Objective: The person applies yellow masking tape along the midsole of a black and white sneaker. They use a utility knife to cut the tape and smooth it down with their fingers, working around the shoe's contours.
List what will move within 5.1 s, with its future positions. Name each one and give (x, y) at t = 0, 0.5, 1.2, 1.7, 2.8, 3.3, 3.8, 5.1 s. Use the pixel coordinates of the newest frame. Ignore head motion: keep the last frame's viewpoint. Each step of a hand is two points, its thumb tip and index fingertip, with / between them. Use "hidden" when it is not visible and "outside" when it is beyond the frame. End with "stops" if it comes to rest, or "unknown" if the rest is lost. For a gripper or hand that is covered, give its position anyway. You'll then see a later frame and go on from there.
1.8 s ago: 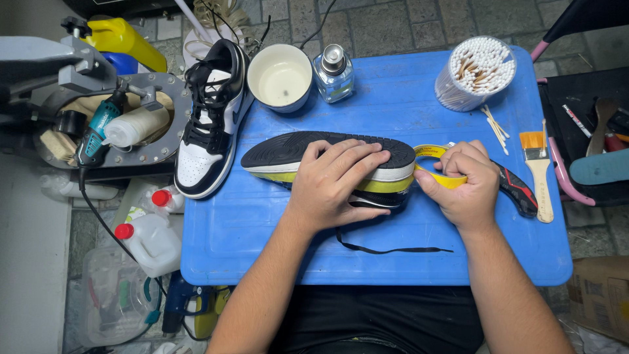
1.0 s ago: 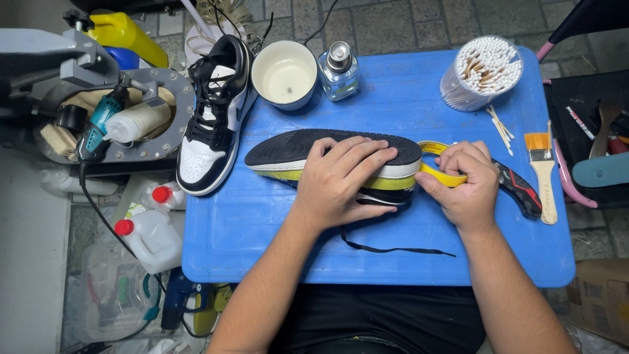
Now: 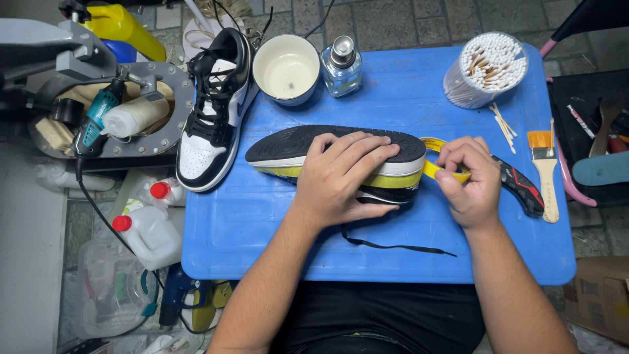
black and white sneaker with yellow tape on it: (336, 160) (389, 184) (434, 165) (402, 141) (401, 115) (402, 109) (401, 107) (397, 106)
roll of yellow masking tape: (443, 160) (524, 193) (546, 240) (479, 223) (447, 176) (443, 201) (448, 176) (435, 163)
left hand: (397, 206)/(395, 146) (439, 243)/(446, 203) (441, 214)/(447, 211) (417, 228)/(442, 185) (405, 199)/(401, 158) (403, 193)/(401, 148) (401, 196)/(401, 151) (384, 187)/(388, 153)
right hand: (433, 173)/(451, 174) (525, 228)/(526, 155) (498, 264)/(573, 198) (420, 250)/(503, 190) (399, 196)/(457, 140) (395, 191)/(455, 177) (404, 190)/(463, 146) (396, 186)/(447, 133)

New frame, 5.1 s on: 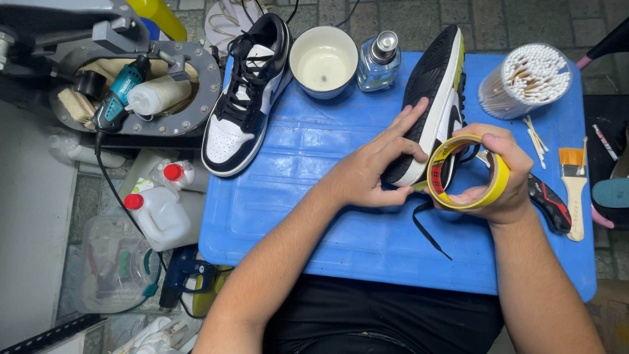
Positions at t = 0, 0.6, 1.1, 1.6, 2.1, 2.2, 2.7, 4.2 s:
black and white sneaker with yellow tape on it: (434, 110) (435, 109) (437, 110) (435, 112) (434, 111) (434, 111) (423, 136) (416, 148)
roll of yellow masking tape: (468, 172) (466, 173) (464, 167) (455, 167) (448, 170) (449, 173) (436, 184) (417, 194)
left hand: (409, 191)/(420, 157) (415, 189)/(417, 156) (413, 187)/(416, 157) (397, 188)/(419, 117) (408, 188)/(410, 115) (409, 190)/(410, 115) (390, 209)/(400, 135) (371, 204)/(390, 142)
right hand: (421, 191)/(487, 143) (432, 189)/(493, 150) (423, 187)/(491, 140) (410, 192)/(481, 141) (406, 185)/(472, 142) (406, 190)/(468, 144) (392, 207)/(454, 159) (400, 185)/(431, 166)

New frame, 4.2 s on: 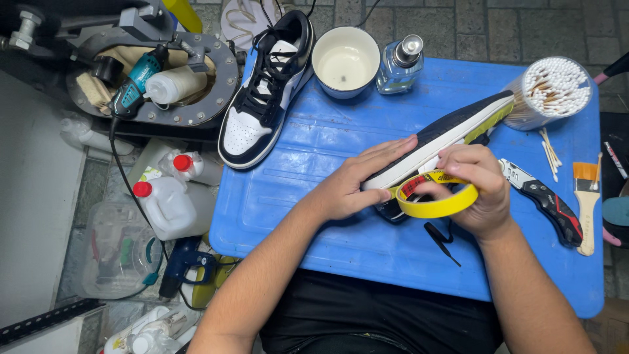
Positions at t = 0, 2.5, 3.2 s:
black and white sneaker with yellow tape on it: (439, 148) (412, 154) (414, 156)
roll of yellow masking tape: (437, 194) (454, 179) (458, 181)
left hand: (389, 201)/(413, 141) outside outside
right hand: (419, 184)/(455, 166) (445, 165)/(476, 160) (448, 165)/(480, 163)

